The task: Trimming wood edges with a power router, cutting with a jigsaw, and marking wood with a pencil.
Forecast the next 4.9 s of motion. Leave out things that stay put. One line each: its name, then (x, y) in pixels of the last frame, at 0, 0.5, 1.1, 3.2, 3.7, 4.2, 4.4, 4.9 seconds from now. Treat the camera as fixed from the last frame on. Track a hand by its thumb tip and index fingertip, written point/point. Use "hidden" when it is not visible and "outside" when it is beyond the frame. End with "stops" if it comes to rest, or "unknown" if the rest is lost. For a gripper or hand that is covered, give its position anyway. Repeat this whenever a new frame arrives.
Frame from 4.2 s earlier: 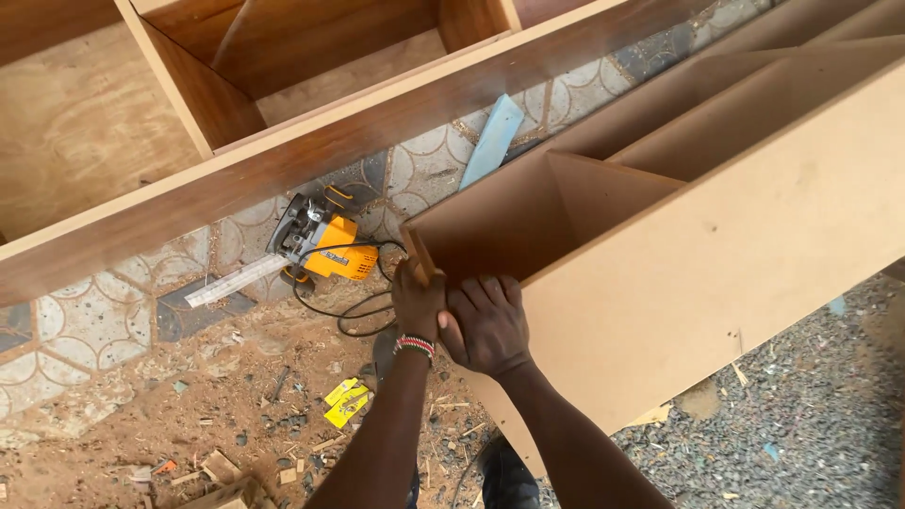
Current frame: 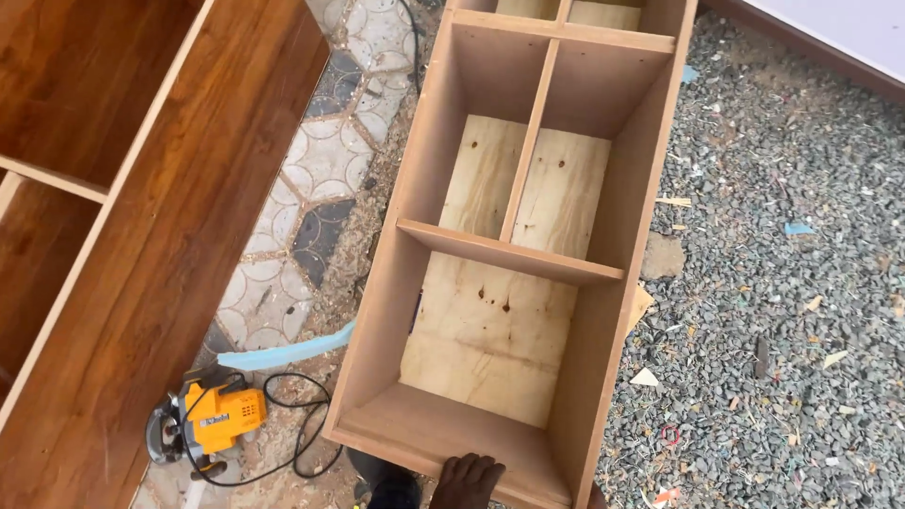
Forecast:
MDF shelf cabinet with plywood back: (509, 240) (504, 240) (509, 237) (530, 244) (528, 239) (487, 222) (477, 216) (417, 201)
light blue foam strip: (290, 353) (290, 353) (290, 353) (323, 393) (337, 356) (346, 353) (342, 353) (355, 343)
left hand: outside/(502, 459) (498, 501)/(503, 464) (506, 478)/(506, 453) (394, 299)/(369, 303) (389, 297)/(364, 306) (383, 319)/(387, 316) stops

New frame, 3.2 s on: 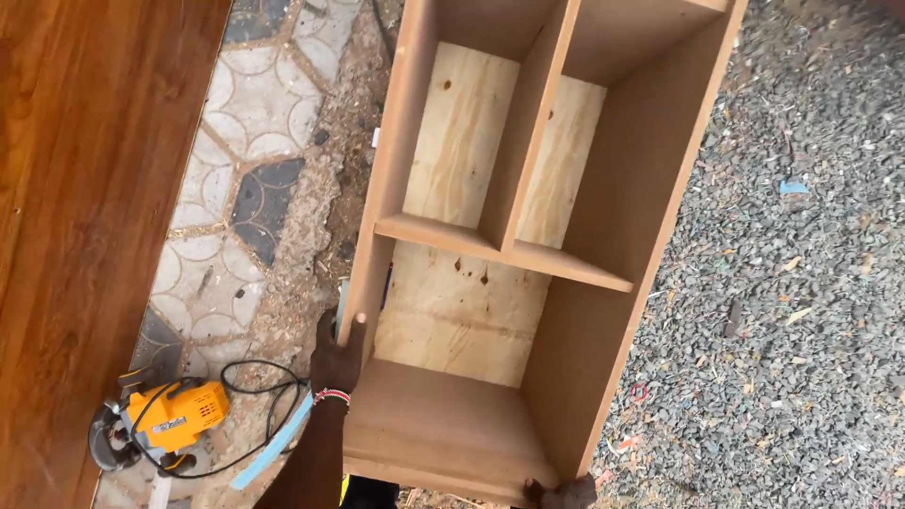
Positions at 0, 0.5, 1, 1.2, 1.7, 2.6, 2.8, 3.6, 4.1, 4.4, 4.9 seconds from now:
MDF shelf cabinet with plywood back: (516, 240) (518, 246) (470, 226) (457, 222) (383, 212) (381, 217) (382, 216) (383, 223) (380, 229) (379, 228) (383, 222)
light blue foam strip: (287, 427) (315, 389) (356, 375) (359, 375) (379, 360) (372, 324) (377, 324) (371, 343) (260, 306) (239, 293) (239, 293)
left hand: (362, 315)/(332, 312) (356, 314)/(326, 320) (350, 332)/(354, 326) (343, 329)/(348, 327) (347, 322)/(352, 318) (355, 328)/(362, 324) (363, 330)/(373, 322) (368, 332)/(366, 323) (248, 296)/(224, 294) (354, 326)/(352, 309) (349, 338)/(350, 312)

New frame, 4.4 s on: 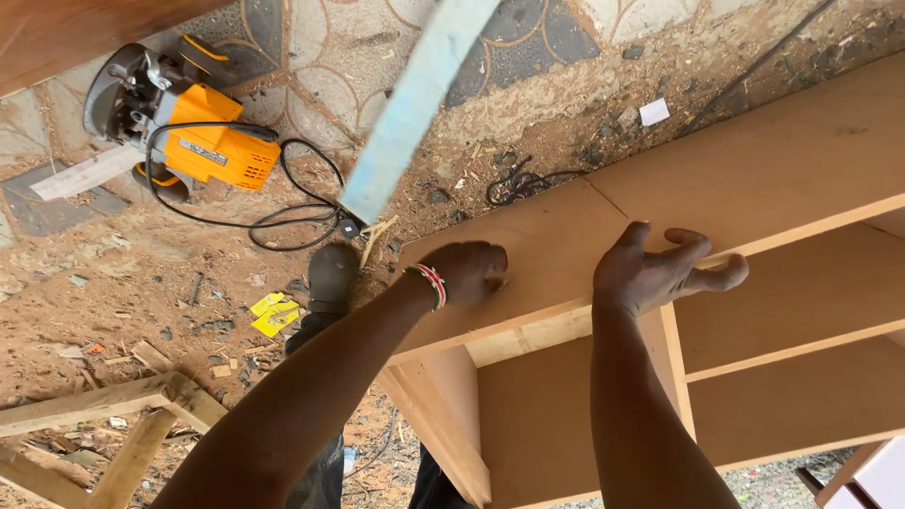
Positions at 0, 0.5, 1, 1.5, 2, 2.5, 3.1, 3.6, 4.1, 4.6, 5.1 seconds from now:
MDF shelf cabinet with plywood back: (672, 297) (684, 301) (680, 296) (662, 302) (667, 305) (673, 303) (670, 305) (660, 311) (629, 326) (593, 336) (559, 338)
left hand: (493, 274)/(501, 253) (488, 288)/(515, 272) (496, 281)/(511, 260) (506, 282)/(496, 257) (499, 284)/(498, 268) (490, 285)/(486, 280) (480, 291)/(494, 280) (465, 343)/(459, 294) (466, 330)/(457, 304) (467, 332)/(456, 306) (464, 336)/(454, 312)
right hand: (648, 223)/(669, 240) (648, 222)/(668, 240) (647, 227)/(669, 238) (646, 230)/(667, 237) (643, 231)/(665, 238) (642, 230)/(664, 239) (643, 228)/(666, 235) (649, 227)/(673, 237) (511, 276)/(525, 266) (502, 274)/(515, 269) (509, 279)/(528, 284)

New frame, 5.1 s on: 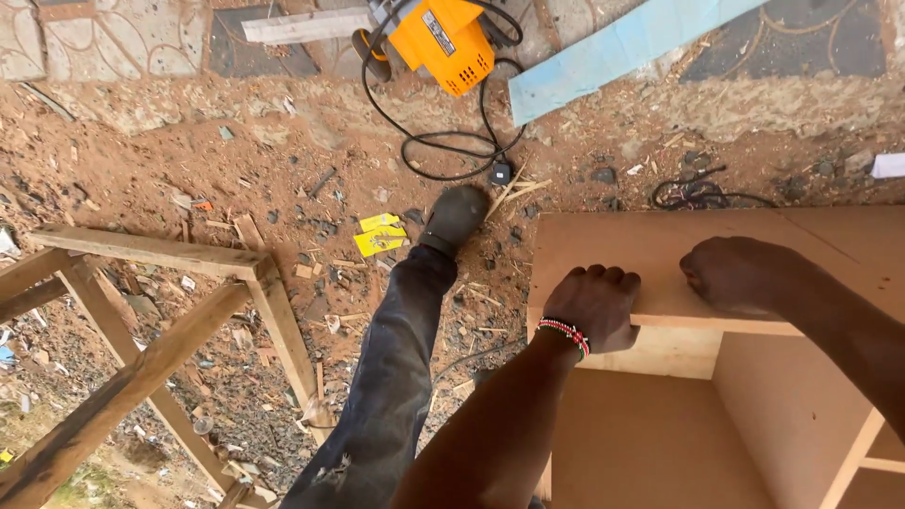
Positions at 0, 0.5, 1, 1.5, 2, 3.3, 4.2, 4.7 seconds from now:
MDF shelf cabinet with plywood back: (749, 361) (784, 366) (891, 382) (885, 377) (869, 371) (811, 407) (747, 371) (765, 395)
blue pencil with red tip: hidden hidden hidden hidden hidden hidden (613, 202) (613, 290)
left hand: (628, 321)/(621, 293) (621, 321)/(621, 290) (621, 317)/(621, 286) (624, 315)/(619, 288) (617, 310)/(617, 285) (623, 285)/(630, 265) (617, 284)/(630, 264) (610, 282)/(617, 261)
right hand: (697, 280)/(721, 293) (692, 277)/(705, 290) (688, 270)/(699, 280) (695, 263)/(695, 269) (694, 263)/(693, 261) outside (623, 207)/(612, 197) (613, 293)/(606, 285)

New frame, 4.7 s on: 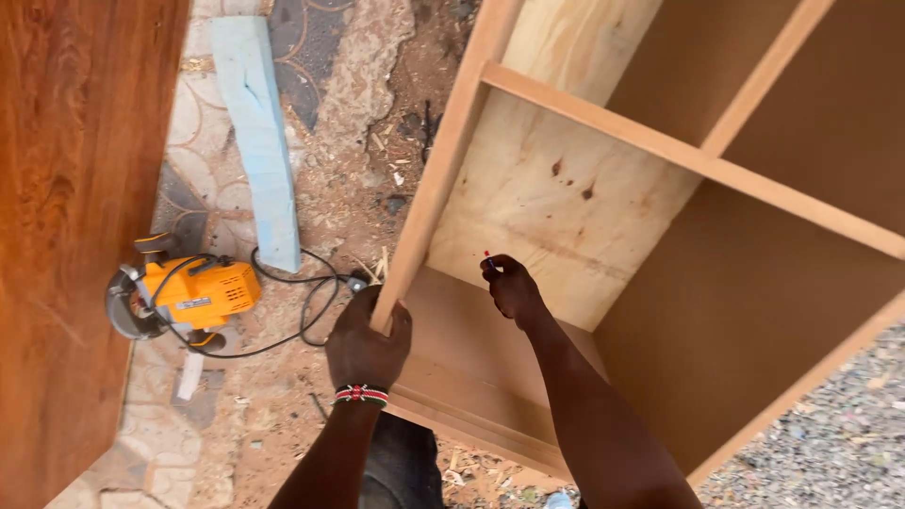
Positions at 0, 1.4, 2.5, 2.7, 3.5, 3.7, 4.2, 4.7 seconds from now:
MDF shelf cabinet with plywood back: (651, 191) (668, 170) (685, 180) (683, 188) (679, 176) (670, 179) (672, 170) (699, 175)
blue pencil with red tip: (491, 263) outside (689, 294) (570, 170) (615, 231) (592, 285) (541, 302) (541, 302)
right hand: (489, 267)/(486, 265) outside (680, 218)/(653, 207) (523, 143)/(535, 143) (568, 197)/(575, 222) (580, 289)/(585, 294) (510, 419)/(522, 381) (485, 460)/(512, 391)

